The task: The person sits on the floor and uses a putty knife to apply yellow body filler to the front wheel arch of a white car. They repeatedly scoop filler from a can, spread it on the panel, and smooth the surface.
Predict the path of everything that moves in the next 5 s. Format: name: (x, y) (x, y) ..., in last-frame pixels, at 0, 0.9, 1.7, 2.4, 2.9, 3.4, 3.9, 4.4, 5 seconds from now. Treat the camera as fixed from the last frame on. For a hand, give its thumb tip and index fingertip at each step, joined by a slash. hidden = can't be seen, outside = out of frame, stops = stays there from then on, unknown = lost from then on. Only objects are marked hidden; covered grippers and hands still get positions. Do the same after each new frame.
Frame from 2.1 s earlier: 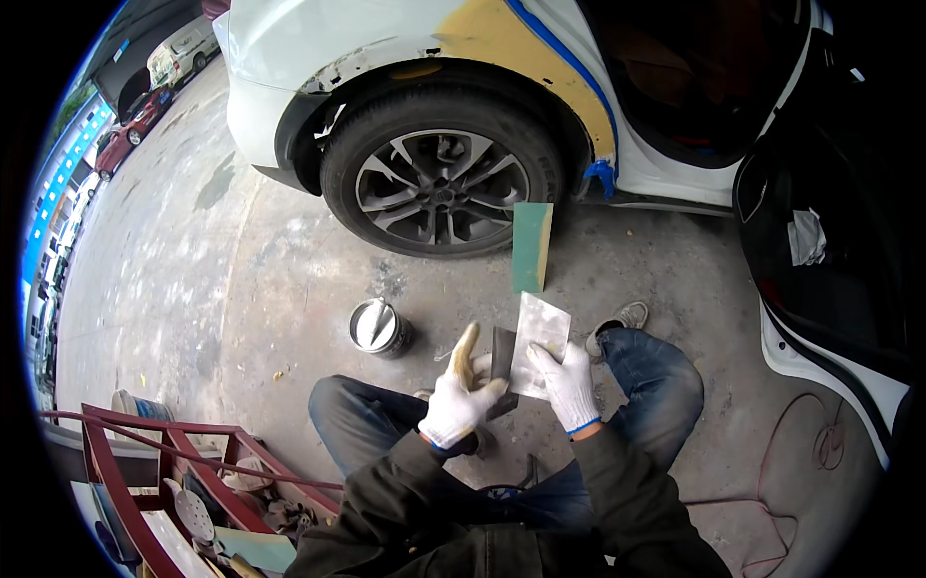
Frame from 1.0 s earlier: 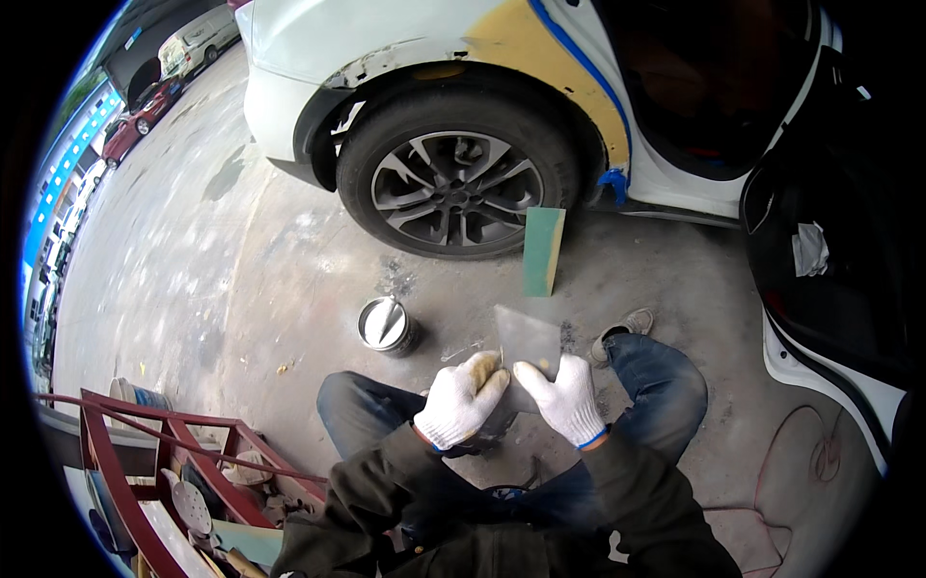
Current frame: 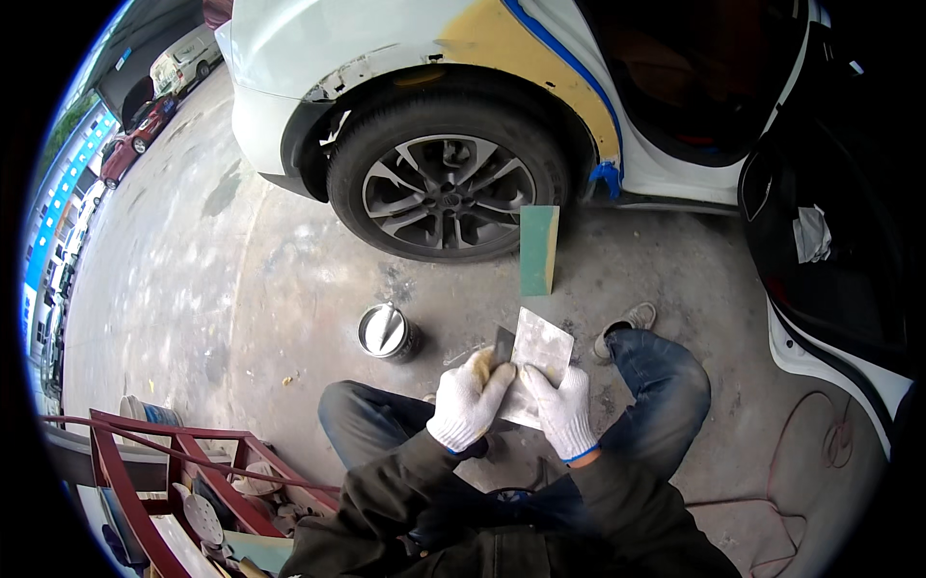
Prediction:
metal putty scraper blade: (538, 358) (544, 358) (555, 337) (541, 367) (520, 369) (554, 335) (536, 366) (529, 368) (545, 345)
dark metal putty scraper blade: (501, 354) (495, 413) (509, 406) (492, 361) (492, 392) (506, 359) (483, 332) (492, 368) (509, 408)
left hand: (508, 369)/(500, 354) (509, 386)/(496, 358) (524, 390)/(525, 367) (514, 380)/(506, 366) (509, 409)/(503, 401) (517, 381)/(507, 359) (503, 366)/(491, 348) (505, 404)/(494, 398) (513, 418)/(504, 407)
right hand: (527, 366)/(526, 363) (535, 366)/(532, 363) (547, 345)/(548, 343) (528, 377)/(527, 376) (516, 385)/(525, 385) (543, 344)/(541, 345) (525, 375)/(521, 369) (518, 390)/(523, 388) (540, 364)/(539, 354)

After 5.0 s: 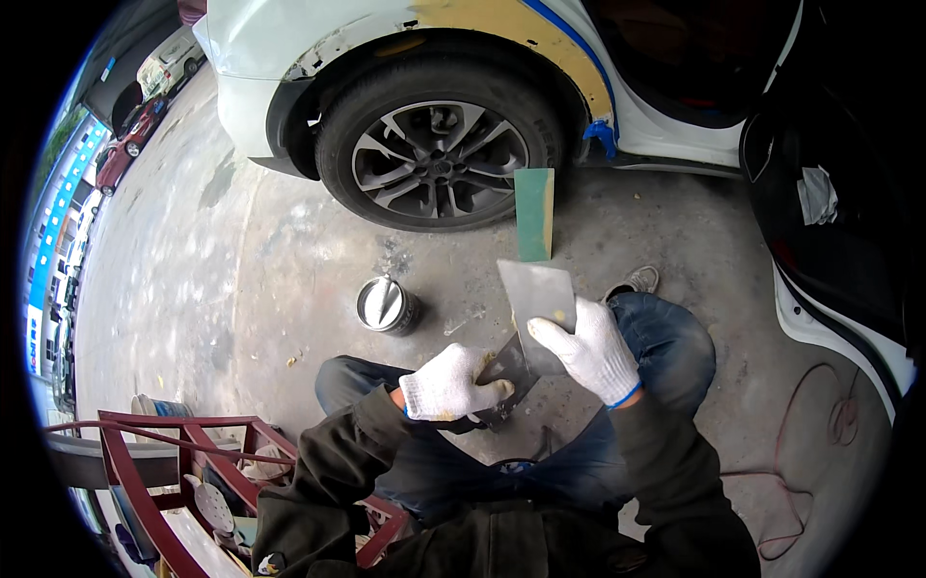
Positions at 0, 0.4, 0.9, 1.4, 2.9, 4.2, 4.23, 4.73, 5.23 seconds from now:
metal putty scraper blade: (540, 308) (561, 289) (540, 304) (527, 330) (508, 317) (501, 296) (493, 296) (531, 293) (539, 277)
dark metal putty scraper blade: (505, 376) (497, 334) (464, 323) (480, 335) (472, 366) hidden hidden (465, 312) (514, 386)
left hand: (509, 386)/(500, 375) (513, 363)/(515, 345) (500, 326)/(478, 291) (501, 365)/(502, 351) (488, 360)/(487, 353) (466, 333)/(455, 305) (462, 333)/(455, 305) (478, 312)/(475, 283) (514, 352)/(522, 340)
right hand: (534, 328)/(534, 317) (555, 294)/(552, 284) (528, 314)/(539, 302) (516, 344)/(521, 343) (498, 345)/(506, 355) (516, 326)/(525, 324) (507, 330)/(518, 329) (520, 307)/(522, 303) (541, 299)/(553, 300)

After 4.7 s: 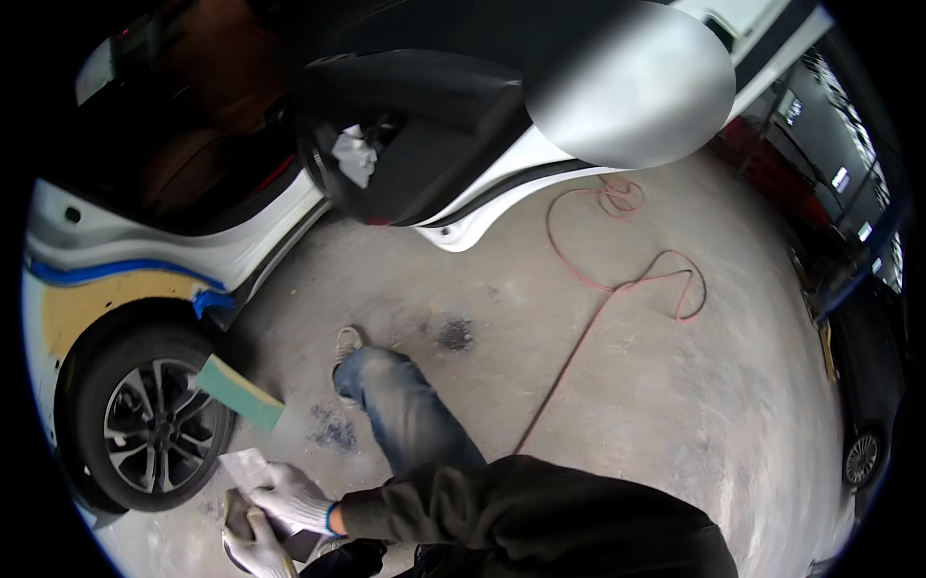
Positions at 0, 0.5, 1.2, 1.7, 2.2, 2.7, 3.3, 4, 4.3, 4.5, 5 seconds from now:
metal putty scraper blade: (247, 473) (233, 463) (252, 449) (249, 529) (241, 515) (262, 448) (258, 478) (240, 496) (254, 493) (251, 502) (255, 472)
dark metal putty scraper blade: (243, 520) (308, 532) (268, 517) (299, 534) (282, 538) (259, 500) (240, 510) (299, 554) (289, 547) (312, 559) (246, 523)
left hand: (246, 514)/(228, 498) (280, 516)/(279, 503) (284, 535)/(271, 501) (320, 540)/(312, 521) (303, 540)/(299, 520) (297, 508)/(229, 483) (256, 504)/(240, 503) (285, 536)/(285, 522) (283, 533)/(265, 515) (298, 535)/(282, 516) (265, 524)/(257, 513)
right hand: (249, 490)/(255, 482) (245, 477)/(259, 464) (252, 462)/(251, 454) (264, 537)/(271, 515) (259, 526)/(261, 518) (266, 449)/(258, 458) (251, 489)/(254, 482) (250, 511)/(267, 502) (258, 511)/(264, 501) (262, 517)/(264, 506) (248, 482)/(249, 481)

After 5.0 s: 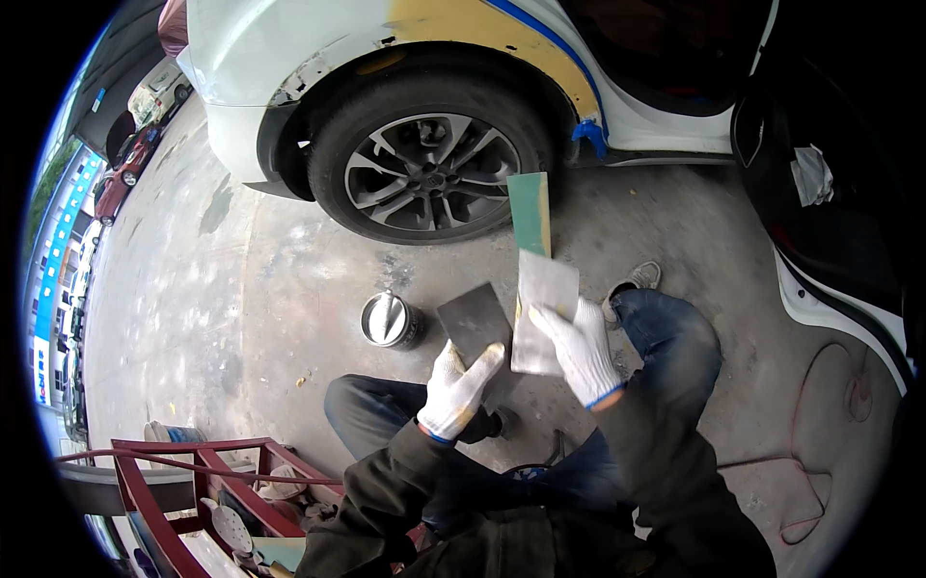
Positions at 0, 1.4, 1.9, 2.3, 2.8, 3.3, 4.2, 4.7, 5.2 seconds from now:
metal putty scraper blade: (546, 308) (545, 303) (489, 353) (518, 349) (501, 349) (541, 328) (581, 287) (556, 377) (519, 366)
dark metal putty scraper blade: (476, 331) (484, 355) (463, 378) (479, 375) (514, 423) (497, 365) (517, 374) (494, 359) (487, 371)
left hand: (500, 352)/(496, 334) (497, 381)/(498, 345) (483, 399)/(493, 362) (501, 375)/(488, 358) (504, 405)/(503, 395) (494, 353)/(491, 337) (507, 334)/(510, 339) (483, 317)/(490, 323) (476, 330)/(483, 340)
right hand: (533, 310)/(526, 306) (536, 306)/(539, 296) (492, 368)/(503, 368) (515, 372)/(519, 360) (510, 378)/(518, 362) (533, 331)/(533, 325) (580, 284)/(574, 286) (537, 388)/(542, 378) (521, 376)/(513, 357)

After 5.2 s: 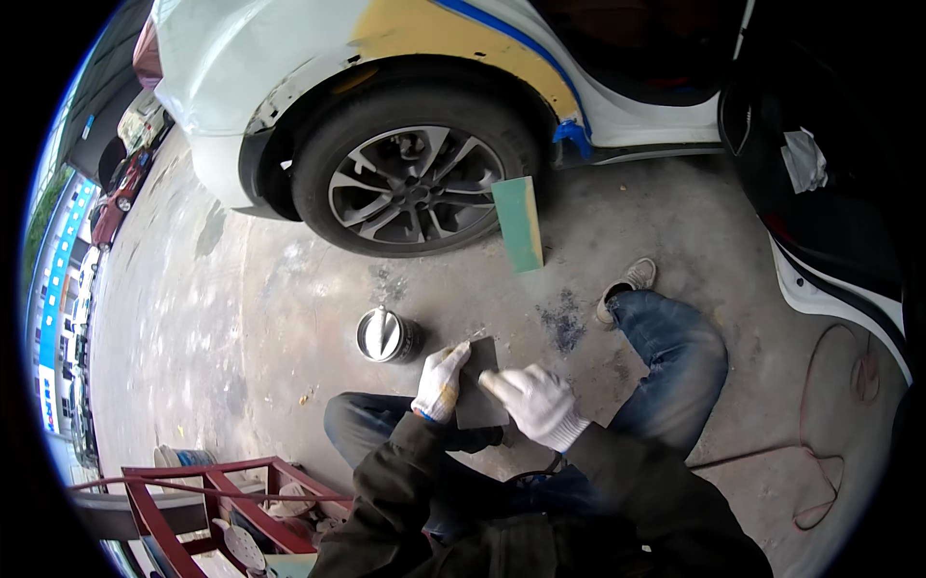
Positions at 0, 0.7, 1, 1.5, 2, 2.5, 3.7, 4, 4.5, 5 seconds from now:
metal putty scraper blade: (509, 379) (521, 385) (497, 396) (479, 405) (522, 372) (524, 403) (494, 457) (517, 368) (525, 238) (489, 307)
dark metal putty scraper blade: (479, 384) (469, 370) (468, 414) (460, 403) (451, 390) (484, 397) (429, 386) (426, 353) (423, 322) (447, 347)
long green plastic spreader: (518, 224) (518, 224) (518, 224) (518, 224) (518, 224) (518, 224) (518, 224) (518, 224) (511, 219) (483, 287)
left hand: (464, 345)/(473, 353) (455, 340)/(458, 349) (469, 372)/(484, 379) (461, 385)/(472, 386) (416, 366)/(440, 364) (457, 362)/(474, 366) (399, 360)/(416, 361) (400, 331)/(406, 323) (424, 291)/(429, 291) (447, 334)/(449, 315)
right hand: (512, 388)/(502, 370) (533, 361)/(520, 371) (498, 370)/(504, 383) (477, 381)/(490, 393) (538, 349)/(516, 357) (514, 374)/(505, 381) (491, 424)/(480, 433) (532, 341)/(516, 357) (525, 225)/(531, 222) (485, 315)/(487, 308)

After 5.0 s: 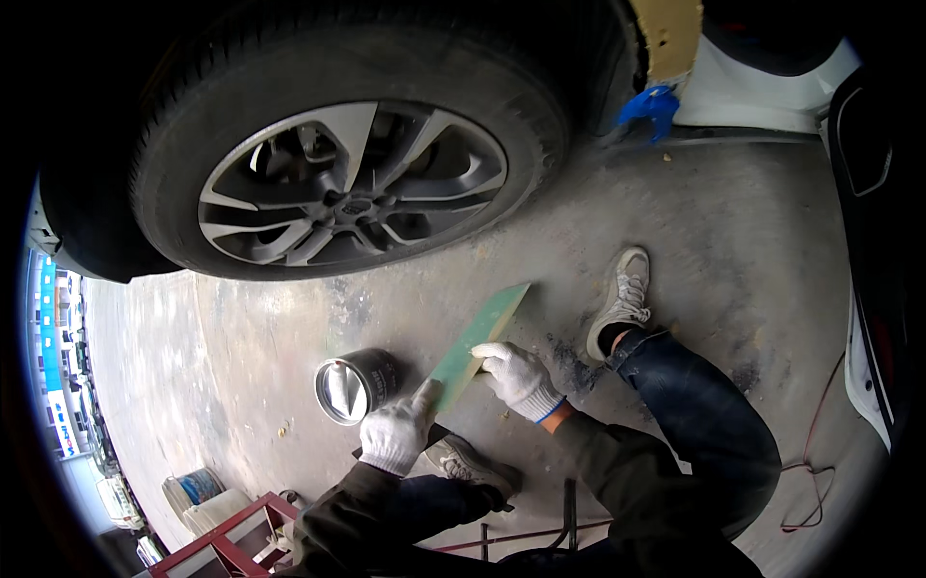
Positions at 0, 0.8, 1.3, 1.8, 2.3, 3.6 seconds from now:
metal putty scraper blade: (485, 361) (550, 320) (517, 319) (427, 406) (531, 371) (507, 383)
dark metal putty scraper blade: (430, 433) (429, 448) (416, 461) (420, 461) (472, 503) (419, 469)
long green plastic spreader: (475, 347) (453, 349) (450, 365) (460, 356) (505, 401) (445, 379)
left hand: (427, 411)/(428, 384) (416, 417)/(414, 397) (414, 420)/(416, 426) (421, 431)/(410, 438) (479, 480)/(484, 452) (411, 422)/(411, 414)
right hand: (479, 374)/(481, 363) (554, 314)/(562, 321) (510, 306)/(524, 310) (425, 387)/(433, 382) (532, 348)/(529, 350) (510, 364)/(516, 363)

